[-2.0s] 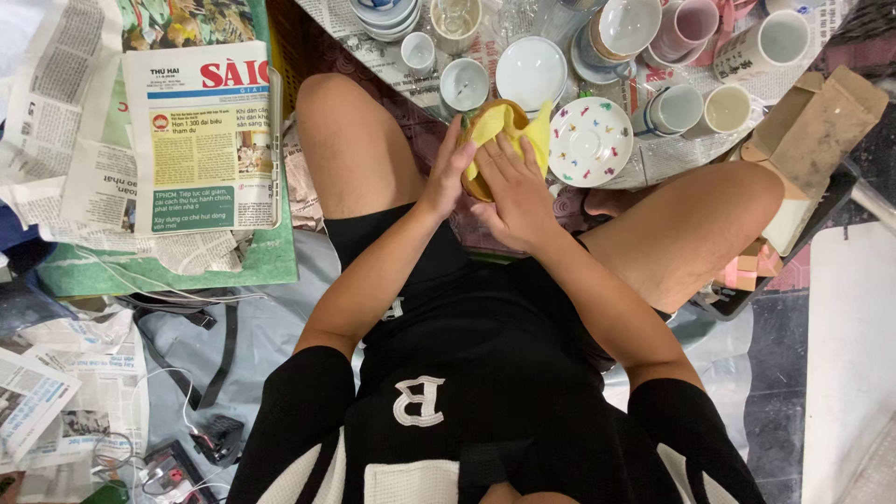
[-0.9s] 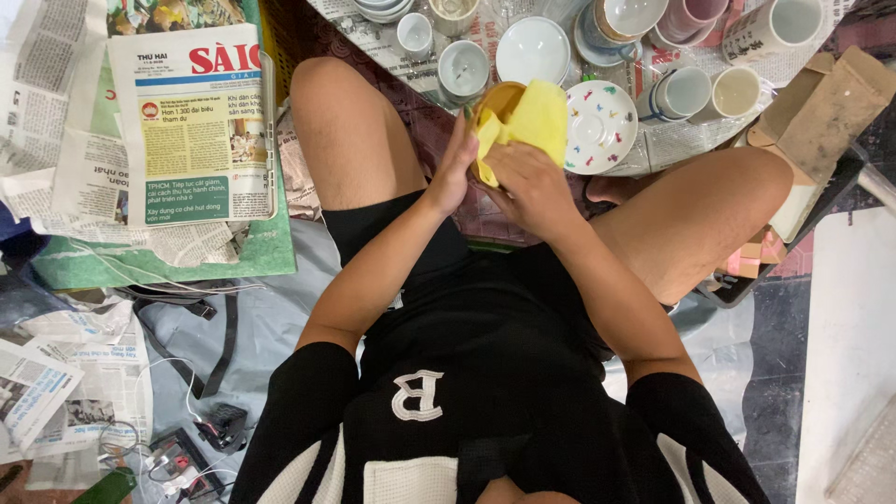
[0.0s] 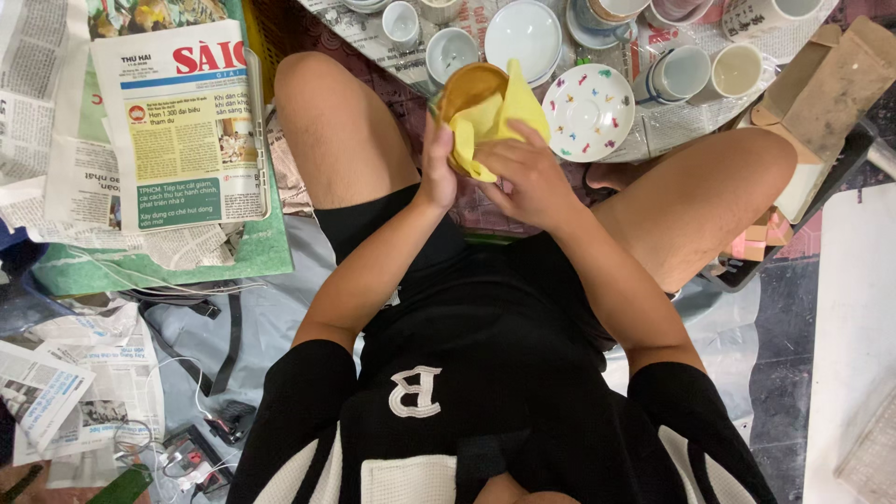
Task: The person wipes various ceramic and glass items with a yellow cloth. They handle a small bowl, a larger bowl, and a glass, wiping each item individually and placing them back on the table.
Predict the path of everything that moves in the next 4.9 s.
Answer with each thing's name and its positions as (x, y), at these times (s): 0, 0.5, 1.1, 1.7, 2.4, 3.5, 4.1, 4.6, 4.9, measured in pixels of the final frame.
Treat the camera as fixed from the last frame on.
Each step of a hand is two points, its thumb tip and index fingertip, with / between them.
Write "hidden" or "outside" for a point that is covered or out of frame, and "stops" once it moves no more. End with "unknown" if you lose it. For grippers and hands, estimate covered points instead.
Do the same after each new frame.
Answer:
brown ceramic bowl: (476, 109) (488, 137) (480, 123) (484, 118) (514, 175) (498, 160) (478, 146) (504, 125) (505, 144)
yellow cloth: (501, 123) (506, 114) (520, 106) (504, 135) (615, 109) (514, 170) (496, 174) (518, 159) (538, 136)
left hand: (446, 127)/(458, 91) (468, 132)/(474, 86) (448, 124)/(466, 87) (447, 132)/(470, 95) (467, 154)/(513, 131) (489, 171)/(511, 127) (465, 180)/(468, 102) (492, 143)/(479, 90) (488, 153)/(499, 109)
right hand: (483, 184)/(474, 157) (483, 188)/(478, 130) (485, 196)/(494, 136) (491, 206)/(479, 175) (666, 93)/(659, 73) (529, 137)/(523, 115) (509, 129)/(524, 119) (552, 124)/(562, 118) (549, 131)/(555, 128)

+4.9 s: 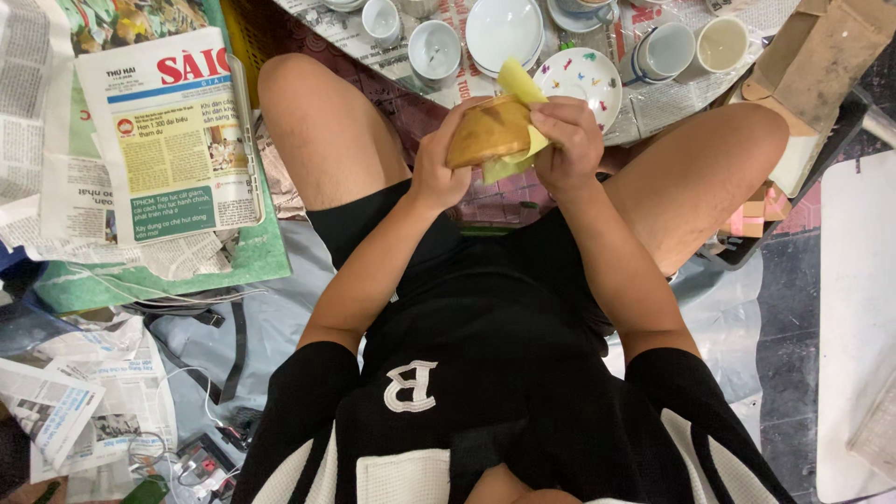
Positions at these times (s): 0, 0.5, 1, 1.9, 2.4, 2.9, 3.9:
brown ceramic bowl: (489, 133) (488, 142) (493, 142) (492, 153) (496, 136) (507, 158) (551, 146)
yellow cloth: (521, 123) (486, 177) (492, 136) (511, 124) (524, 124) (509, 112) (566, 109)
left hand: (473, 144)/(480, 98) (491, 153)/(473, 97) (480, 155)/(485, 137) (501, 171)/(468, 109) (486, 146)/(486, 145) (505, 181)/(500, 153) (528, 469)/(452, 499)
right hand: (532, 117)/(536, 113) (509, 141)/(504, 122) (504, 137)/(503, 119) (490, 144)/(519, 117) (526, 120)/(540, 108) (497, 157)/(522, 122) (575, 109)/(573, 101)

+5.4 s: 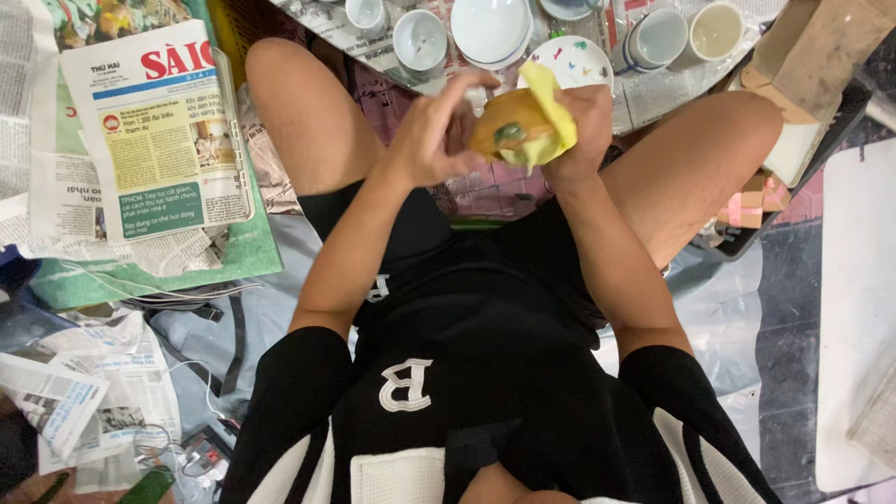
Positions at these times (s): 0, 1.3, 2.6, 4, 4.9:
brown ceramic bowl: (512, 126) (487, 125) (484, 122) (497, 111) (492, 164)
yellow cloth: (546, 115) (516, 109) (515, 112) (520, 90) (516, 139)
left hand: (487, 160)/(493, 85) (477, 128)/(486, 108) (467, 130)/(475, 118) (485, 129)/(491, 130) (506, 154)/(502, 128)
right hand: (528, 114)/(554, 100) (518, 110)/(536, 101) (510, 105)/(527, 100) (520, 106)/(529, 86) (502, 135)/(523, 125)

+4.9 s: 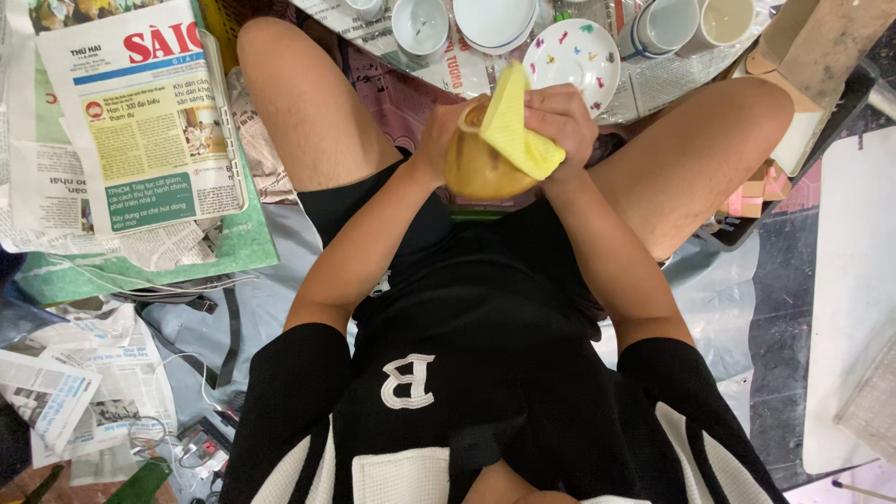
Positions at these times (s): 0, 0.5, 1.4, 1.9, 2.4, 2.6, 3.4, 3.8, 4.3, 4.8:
brown ceramic bowl: (490, 151) (499, 135) (506, 138) (487, 100) (479, 128) (477, 125) (487, 132) (485, 123) (483, 111) (486, 92)
yellow cloth: (515, 126) (531, 100) (541, 103) (507, 109) (508, 110) (504, 101) (521, 97) (493, 110) (507, 97) (534, 86)
left hand: (504, 141)/(500, 113) (500, 131)/(472, 117) (510, 134)/(499, 100) (486, 108)/(469, 100) (495, 124)/(488, 94) (492, 125)/(487, 103) (495, 134)/(497, 112) (475, 126)/(472, 124) (473, 115)/(468, 116) (491, 118)/(492, 113)
right hand: (501, 122)/(523, 111) (523, 111)/(535, 95) (526, 99)/(538, 84) (514, 108)/(516, 104) (515, 99)/(525, 92) (509, 89)/(522, 79) (473, 124)/(492, 75) (519, 104)/(512, 74) (510, 110)/(512, 63) (517, 117)/(517, 79)

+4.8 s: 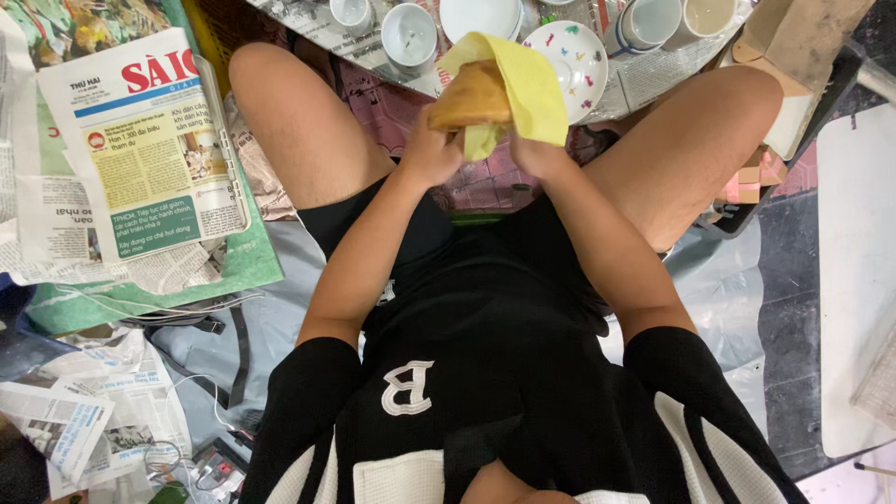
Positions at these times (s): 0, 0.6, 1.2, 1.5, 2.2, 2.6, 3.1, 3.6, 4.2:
brown ceramic bowl: (473, 98) (467, 131) (469, 149) (465, 115) (467, 100) (468, 92) (473, 121) (484, 86) (503, 99)
yellow cloth: (521, 90) (499, 139) (511, 127) (515, 106) (487, 110) (472, 126) (497, 103) (489, 121) (525, 115)
left hand: (479, 123)/(481, 119) (477, 138)/(470, 112) (492, 161)/(497, 124) (477, 126)/(471, 99) (463, 114)/(471, 99) (437, 107)/(444, 95) (469, 122)/(474, 110) (460, 99)/(466, 112) (498, 144)/(487, 84)
right hand: (506, 121)/(504, 84) (499, 102)/(506, 66) (472, 134)/(473, 96) (501, 118)/(511, 74) (495, 98)/(495, 77) (491, 96)/(487, 86) (501, 107)/(512, 82) (499, 88)/(502, 73) (541, 77)/(548, 83)

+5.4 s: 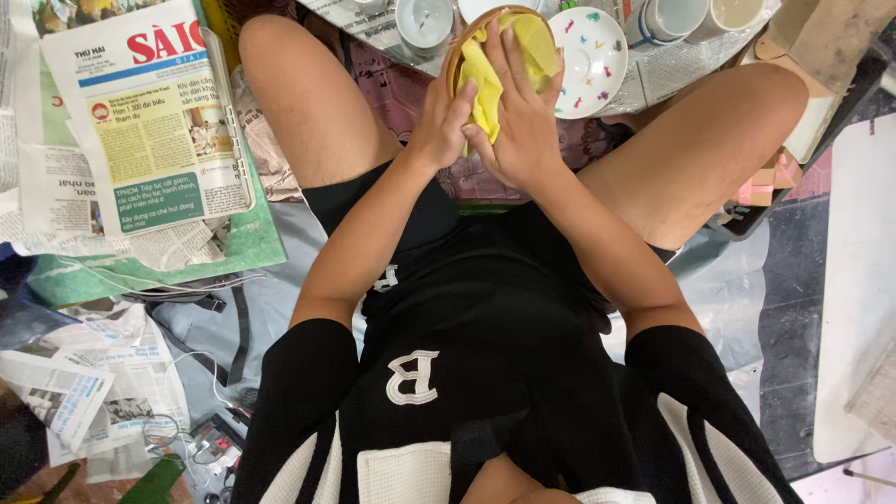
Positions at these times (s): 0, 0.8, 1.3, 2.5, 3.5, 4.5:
brown ceramic bowl: (497, 63) (483, 59) (482, 72) outside outside hidden
yellow cloth: (504, 70) (524, 103) (511, 112) (477, 100) (472, 96) (485, 44)
left hand: (471, 81)/(482, 35) (468, 67)/(500, 54) (469, 64)/(490, 51) outside outside (463, 34)/(457, 43)
right hand: (461, 123)/(472, 54) (532, 137)/(530, 88) (554, 113)/(517, 79) (532, 78)/(495, 80) (528, 73)/(492, 73) (529, 23)/(496, 21)

